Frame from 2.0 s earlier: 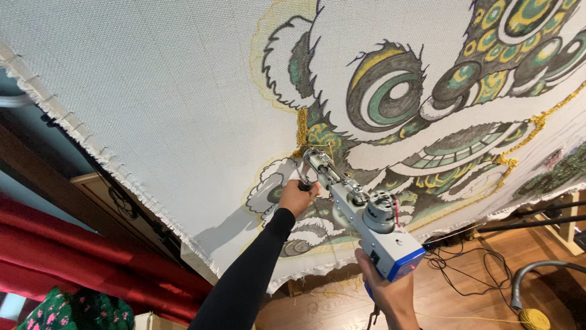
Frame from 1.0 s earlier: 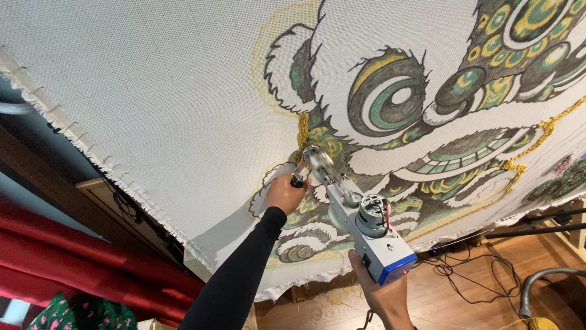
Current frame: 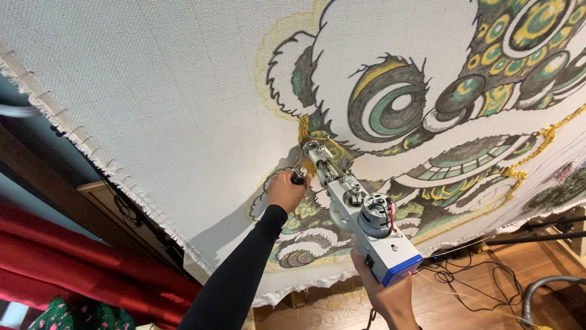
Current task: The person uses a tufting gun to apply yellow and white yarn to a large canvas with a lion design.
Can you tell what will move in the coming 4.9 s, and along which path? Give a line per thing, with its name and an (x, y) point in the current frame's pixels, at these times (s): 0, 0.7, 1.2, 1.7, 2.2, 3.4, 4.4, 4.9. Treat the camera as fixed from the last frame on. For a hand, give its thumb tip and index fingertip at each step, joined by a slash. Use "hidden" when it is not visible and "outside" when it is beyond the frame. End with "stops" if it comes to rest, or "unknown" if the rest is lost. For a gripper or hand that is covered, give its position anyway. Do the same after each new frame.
silver and blue tufting gun: (364, 215) (367, 214) (370, 213) (367, 209) (367, 208) (376, 210) (373, 203) (377, 206)
left hand: (311, 178)/(298, 190) (312, 173)/(298, 186) (309, 173)/(297, 186) (311, 171)/(297, 180) (311, 168)/(297, 180) (315, 169)/(303, 179) (316, 158)/(302, 170) (316, 159)/(303, 174)
right hand: (355, 256)/(364, 254) (358, 248)/(358, 258) (362, 245)/(355, 252) (357, 248)/(368, 242) (359, 248)/(370, 247) (369, 248)/(369, 256) (365, 241)/(363, 245) (369, 241)/(363, 246)

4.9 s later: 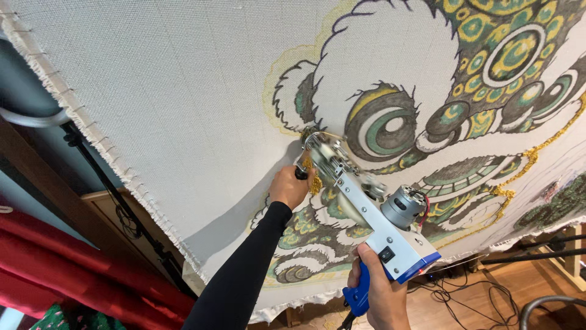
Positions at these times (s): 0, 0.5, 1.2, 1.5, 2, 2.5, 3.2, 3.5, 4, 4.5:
silver and blue tufting gun: (372, 215) (378, 214) (418, 244) (428, 257) (411, 270) (397, 268) (390, 263) (370, 251) (354, 243) (356, 241)
left hand: (315, 171)/(303, 185) (322, 172)/(308, 184) (353, 203)/(352, 208) (358, 214)/(357, 215) (350, 231)/(353, 235) (342, 234)/(343, 230) (340, 235)/(340, 237) (328, 217)/(323, 224) (316, 206)/(312, 210) (317, 204)/(312, 209)
right hand: (363, 246)/(359, 251) (371, 244)/(362, 251) (429, 296)/(410, 281) (440, 310)/(417, 290) (417, 313)/(403, 298) (403, 307)/(392, 294) (395, 297)/(385, 289) (367, 284)/(367, 281) (347, 277)/(350, 277) (351, 274)/(353, 272)

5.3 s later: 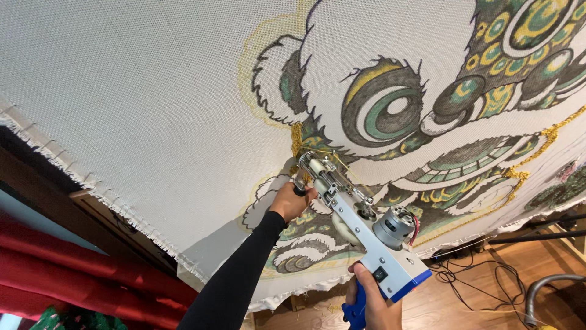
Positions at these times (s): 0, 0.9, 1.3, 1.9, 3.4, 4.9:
silver and blue tufting gun: (362, 234) (400, 243) (442, 256) (312, 245) (310, 274) (257, 300)
left hand: (316, 190)/(313, 198) (343, 207)/(342, 206) (365, 223)/(362, 221) (261, 256)/(260, 265) (260, 262)/(262, 264) (205, 282)/(204, 279)
right hand: (357, 266)/(355, 268) (407, 288)/(397, 275) (477, 307)/(448, 286) (333, 193)/(327, 193) (312, 191)/(314, 186) (272, 26)/(247, 69)

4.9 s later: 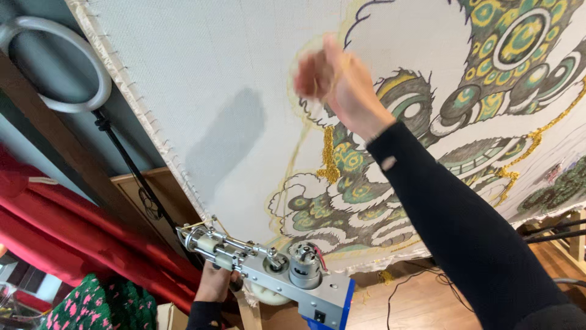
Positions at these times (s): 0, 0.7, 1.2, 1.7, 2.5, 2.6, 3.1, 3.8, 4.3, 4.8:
silver and blue tufting gun: (279, 278) (325, 255) (396, 225) (421, 234) (418, 229) (418, 228) (396, 217) (378, 214) (377, 212) (379, 207)
left hand: (235, 258)/(234, 255) (274, 236)/(273, 237) (332, 212)/(330, 216) (362, 209)/(361, 216) (364, 202)/(362, 207) (363, 201)/(361, 207) (350, 186)/(343, 199) (332, 176)/(316, 187) (332, 174)/(316, 184) (331, 170)/(316, 180)
right hand: (331, 44)/(306, 73) (450, 216)/(446, 192) (431, 274)/(411, 259) (438, 270)/(433, 275) (423, 260)/(424, 265) (421, 259)/(423, 262) (394, 245)/(399, 249) (368, 240)/(370, 250) (367, 237)/(369, 248) (367, 236)/(374, 238)

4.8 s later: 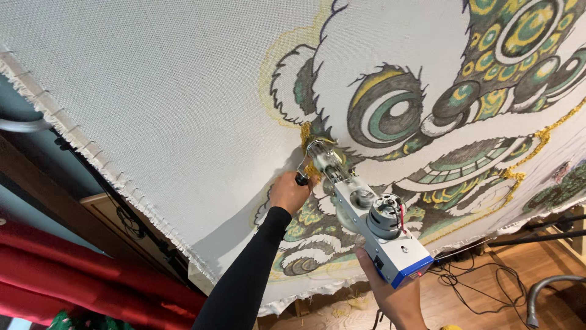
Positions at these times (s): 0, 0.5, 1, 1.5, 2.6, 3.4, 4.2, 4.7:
silver and blue tufting gun: (371, 218) (366, 216) (371, 215) (371, 215) (377, 206) (445, 217) (472, 235) (477, 241)
left hand: (317, 178)/(302, 190) (314, 177)/(299, 189) (311, 177)/(297, 188) (312, 175)/(296, 189) (313, 166)/(299, 178) (370, 188)/(372, 195) (329, 167)/(318, 125) (319, 166)/(314, 119)
right hand: (359, 254)/(367, 254) (359, 252)/(368, 245) (361, 253)/(369, 249) (363, 252)/(370, 252) (368, 246)/(374, 245) (468, 259)/(443, 244) (493, 287)/(463, 267) (497, 294)/(468, 273)

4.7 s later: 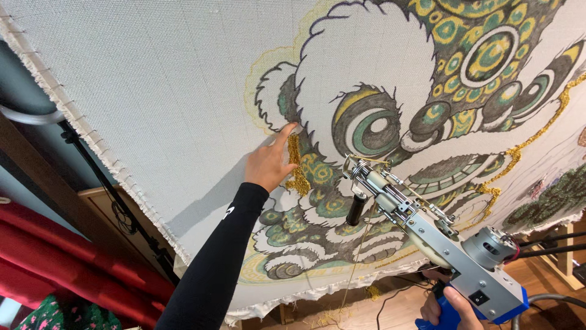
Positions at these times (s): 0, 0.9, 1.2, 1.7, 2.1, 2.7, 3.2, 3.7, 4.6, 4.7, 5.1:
silver and blue tufting gun: (436, 243) (446, 251) (448, 251) (448, 257) (445, 259) (425, 258) (392, 230) (386, 231) (386, 222) (386, 222) (378, 222)
left hand: (296, 166)/(292, 122) (294, 170)/(294, 124) (302, 161)/(292, 126) (289, 145)/(282, 129) (283, 185)/(278, 173) (314, 236)/(308, 205) (323, 217)/(328, 205) (318, 213)/(323, 205) (314, 206)/(318, 194) (315, 205)/(317, 193) (312, 207)/(313, 197)
right hand: (449, 291)/(428, 273) (456, 302)/(433, 284) (457, 304)/(435, 286) (457, 309)/(434, 292) (457, 313)/(432, 293) (438, 311)/(414, 291) (407, 276)/(381, 269) (411, 278)/(381, 274) (404, 269)/(380, 265) (402, 269)/(378, 263) (392, 266)/(371, 262)

